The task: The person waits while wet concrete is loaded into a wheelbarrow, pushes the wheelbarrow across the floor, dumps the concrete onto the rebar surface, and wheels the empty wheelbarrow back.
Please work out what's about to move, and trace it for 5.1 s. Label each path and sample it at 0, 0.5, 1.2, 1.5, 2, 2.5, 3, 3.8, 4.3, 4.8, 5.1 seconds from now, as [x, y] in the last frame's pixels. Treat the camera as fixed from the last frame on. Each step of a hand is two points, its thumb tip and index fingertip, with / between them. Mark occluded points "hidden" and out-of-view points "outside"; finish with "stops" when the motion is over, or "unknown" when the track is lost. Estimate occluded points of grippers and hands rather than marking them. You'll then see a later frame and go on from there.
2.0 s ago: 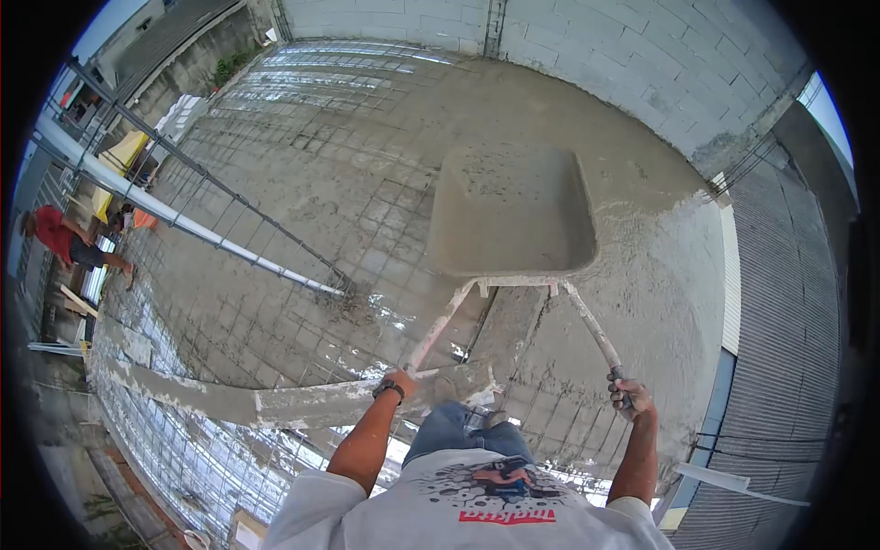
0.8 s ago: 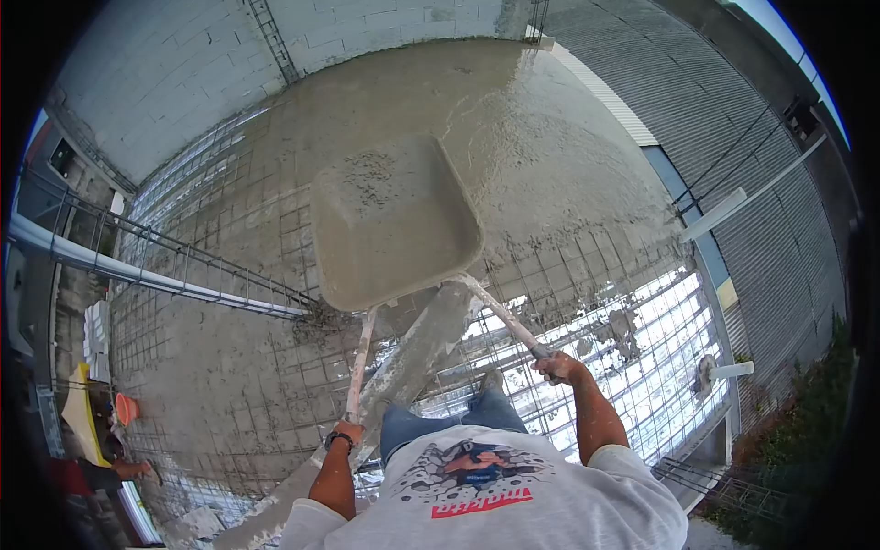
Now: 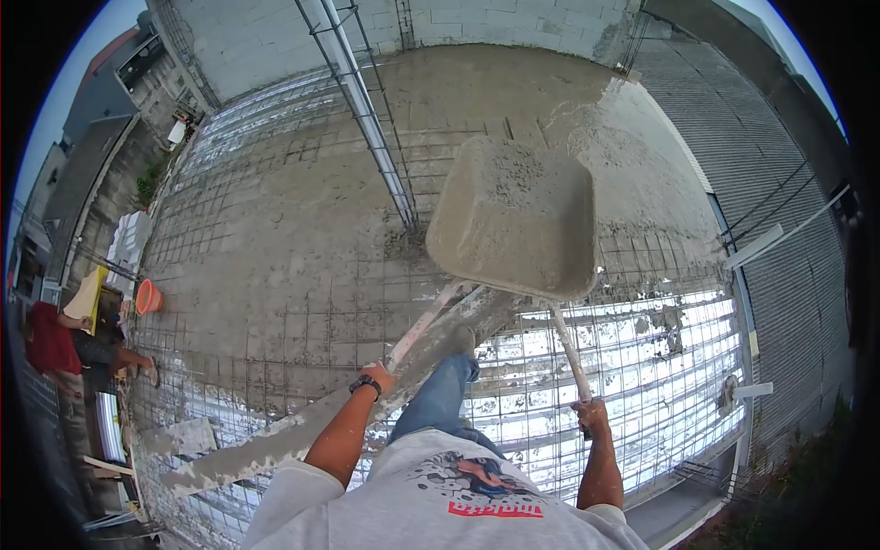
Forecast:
concrete-coated wheelbarrow: [512, 224] [490, 304] [414, 417] [379, 453] [330, 483] [295, 493] [263, 500] [238, 499] [211, 485] [206, 493] [201, 497]
left hand: [398, 377]/[377, 366] [334, 472]/[319, 458] [238, 497]/[229, 475] [210, 506]/[203, 487] [171, 491]/[169, 474] [151, 480]/[151, 470] [147, 495]/[144, 479] [132, 482]/[131, 470] [125, 469]/[125, 457] [128, 481]/[126, 468] [124, 485]/[121, 474]
right hand: [574, 405]/[580, 410] [501, 523]/[505, 528] outside outside outside outside outside [196, 545]/[196, 547] [178, 535]/[178, 537] stops

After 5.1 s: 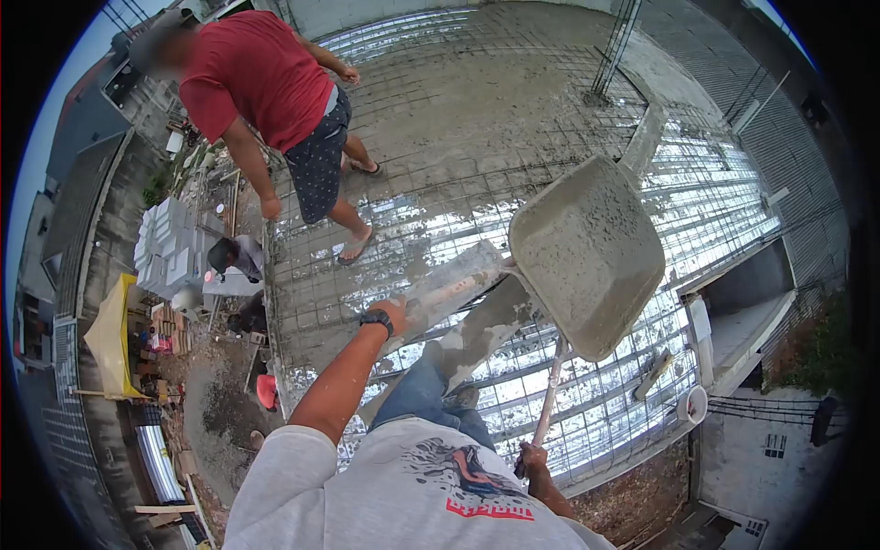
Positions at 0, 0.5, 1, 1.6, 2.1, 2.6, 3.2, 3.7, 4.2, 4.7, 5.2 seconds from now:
concrete-coated wheelbarrow: [584, 260] [544, 286] [426, 323] [409, 362] [397, 360] [435, 333] stops
left hand: [414, 322]/[399, 298] [375, 326]/[366, 300] [287, 348]/[283, 329] [266, 408]/[254, 384] [251, 393]/[242, 371] [258, 458]/[256, 446] [251, 466]/[249, 459] [271, 498]/[268, 494] [256, 494]/[254, 490] [246, 509]/[248, 505] [245, 509]/[246, 507]
right hand: [521, 445]/[523, 450] [491, 449]/[486, 462] [408, 471]/[395, 479] [387, 505]/[374, 514] [344, 489]/[337, 493] [325, 476]/[336, 483] [302, 470]/[313, 472] [390, 508]/[396, 511] [318, 488]/[327, 490] [292, 493]/[301, 495] [286, 483]/[294, 484]

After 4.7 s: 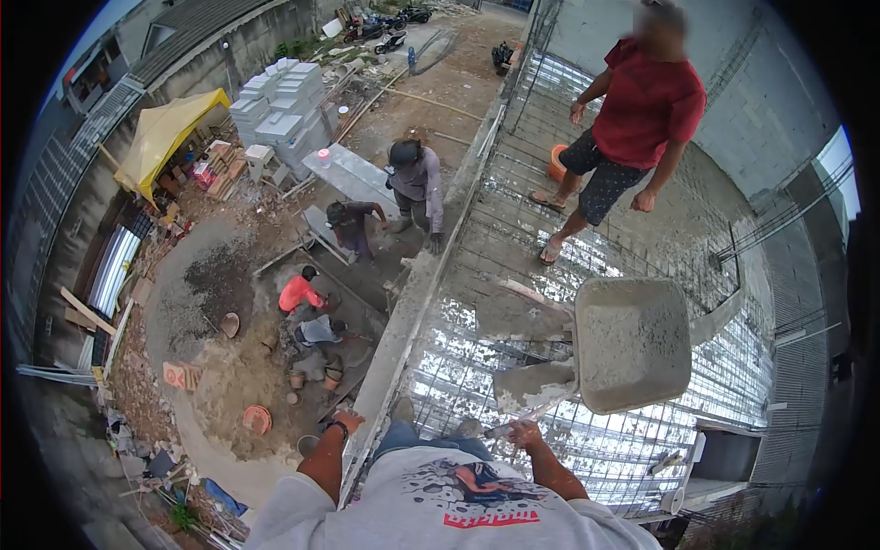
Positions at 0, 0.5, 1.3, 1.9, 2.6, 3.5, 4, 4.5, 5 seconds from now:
left hand: [365, 422]/[359, 418] [375, 423]/[364, 420] [384, 430]/[372, 426] [351, 442]/[342, 441] [341, 529]/[337, 533] stops
right hand: [510, 420]/[510, 426] [510, 407]/[511, 411] [508, 408]/[510, 414] [488, 403]/[491, 410] [480, 397]/[484, 401] [435, 399]/[442, 396] [445, 398]/[452, 401] [461, 404]/[465, 407] [447, 400]/[454, 403]

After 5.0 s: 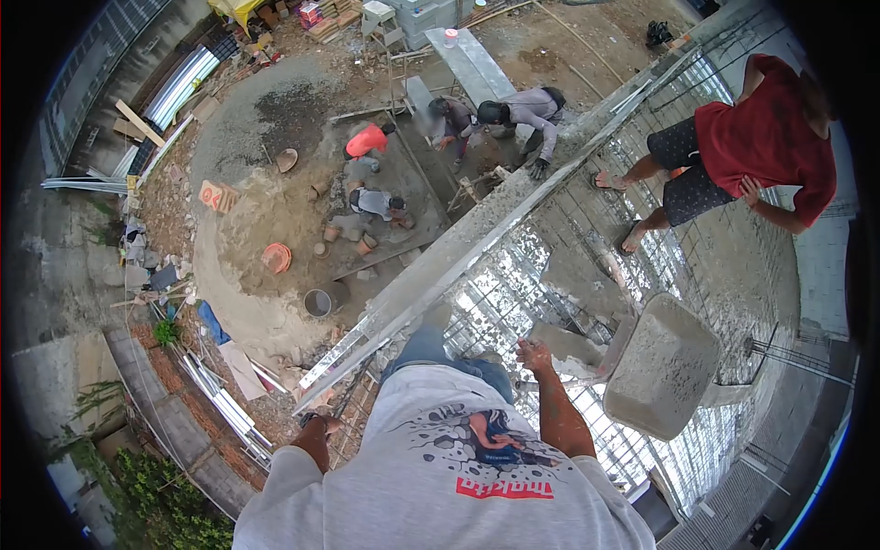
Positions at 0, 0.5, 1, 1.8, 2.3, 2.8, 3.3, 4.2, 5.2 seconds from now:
left hand: [342, 425]/[333, 427] [346, 425]/[335, 420] [346, 423]/[332, 421] [335, 422]/[324, 413] [344, 427]/[332, 414] [337, 424]/[331, 415] [341, 423]/[329, 421] [399, 372]/[380, 359] [418, 360]/[402, 347]
right hand: [518, 338]/[519, 343] [528, 347]/[529, 352] [537, 370]/[541, 374] [504, 357]/[507, 359] [508, 323]/[511, 325] [560, 377]/[560, 382] [548, 368]/[550, 373] [514, 359]/[517, 360] [514, 375]/[515, 377]

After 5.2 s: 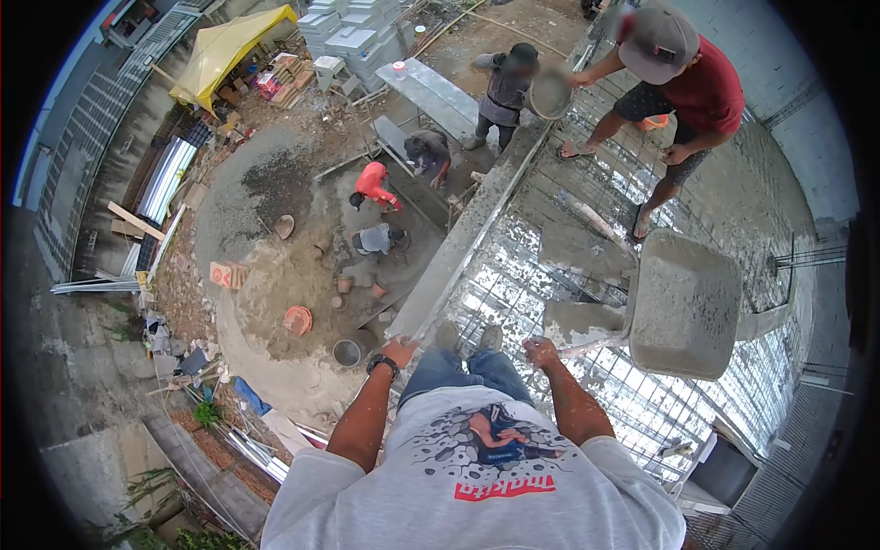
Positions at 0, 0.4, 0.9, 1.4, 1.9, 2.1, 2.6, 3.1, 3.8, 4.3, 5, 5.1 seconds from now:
left hand: [418, 342]/[404, 338] [409, 352]/[391, 347] [411, 347]/[399, 344] [410, 343]/[399, 339] [405, 344]/[396, 339] [405, 343]/[397, 337] [410, 338]/[401, 333] [408, 345]/[400, 336] [412, 338]/[405, 335] [431, 328]/[418, 323] [483, 306]/[475, 301] [489, 301]/[480, 296]
right hand: [523, 342]/[527, 346] [521, 342]/[526, 343] [519, 343]/[523, 348] [517, 347]/[521, 351] [512, 343]/[514, 349] [513, 343]/[517, 349] [516, 343]/[516, 349] [517, 342]/[517, 350] [516, 344]/[521, 349] [526, 355]/[528, 359] [569, 317]/[567, 322] [573, 307]/[569, 313]

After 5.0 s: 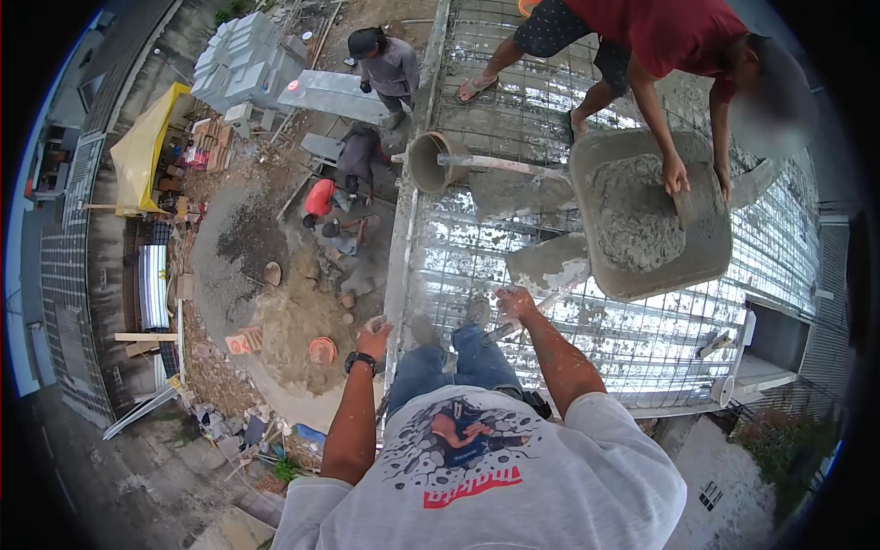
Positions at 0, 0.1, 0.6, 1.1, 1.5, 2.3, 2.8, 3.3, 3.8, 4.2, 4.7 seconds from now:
left hand: [389, 325]/[385, 320] [391, 320]/[385, 315] [408, 311]/[398, 309] [397, 329]/[385, 327] [361, 272]/[370, 263] [391, 264]/[369, 258] [477, 173]/[475, 150] [472, 174]/[467, 155] [478, 174]/[473, 159] [475, 181]/[476, 149] [491, 192]/[485, 151]
right hand: [494, 292]/[499, 295] [490, 283]/[493, 287] [513, 304]/[517, 306] [520, 306]/[524, 309] [449, 266]/[455, 267] [505, 324]/[512, 334] [504, 321]/[502, 329] stops

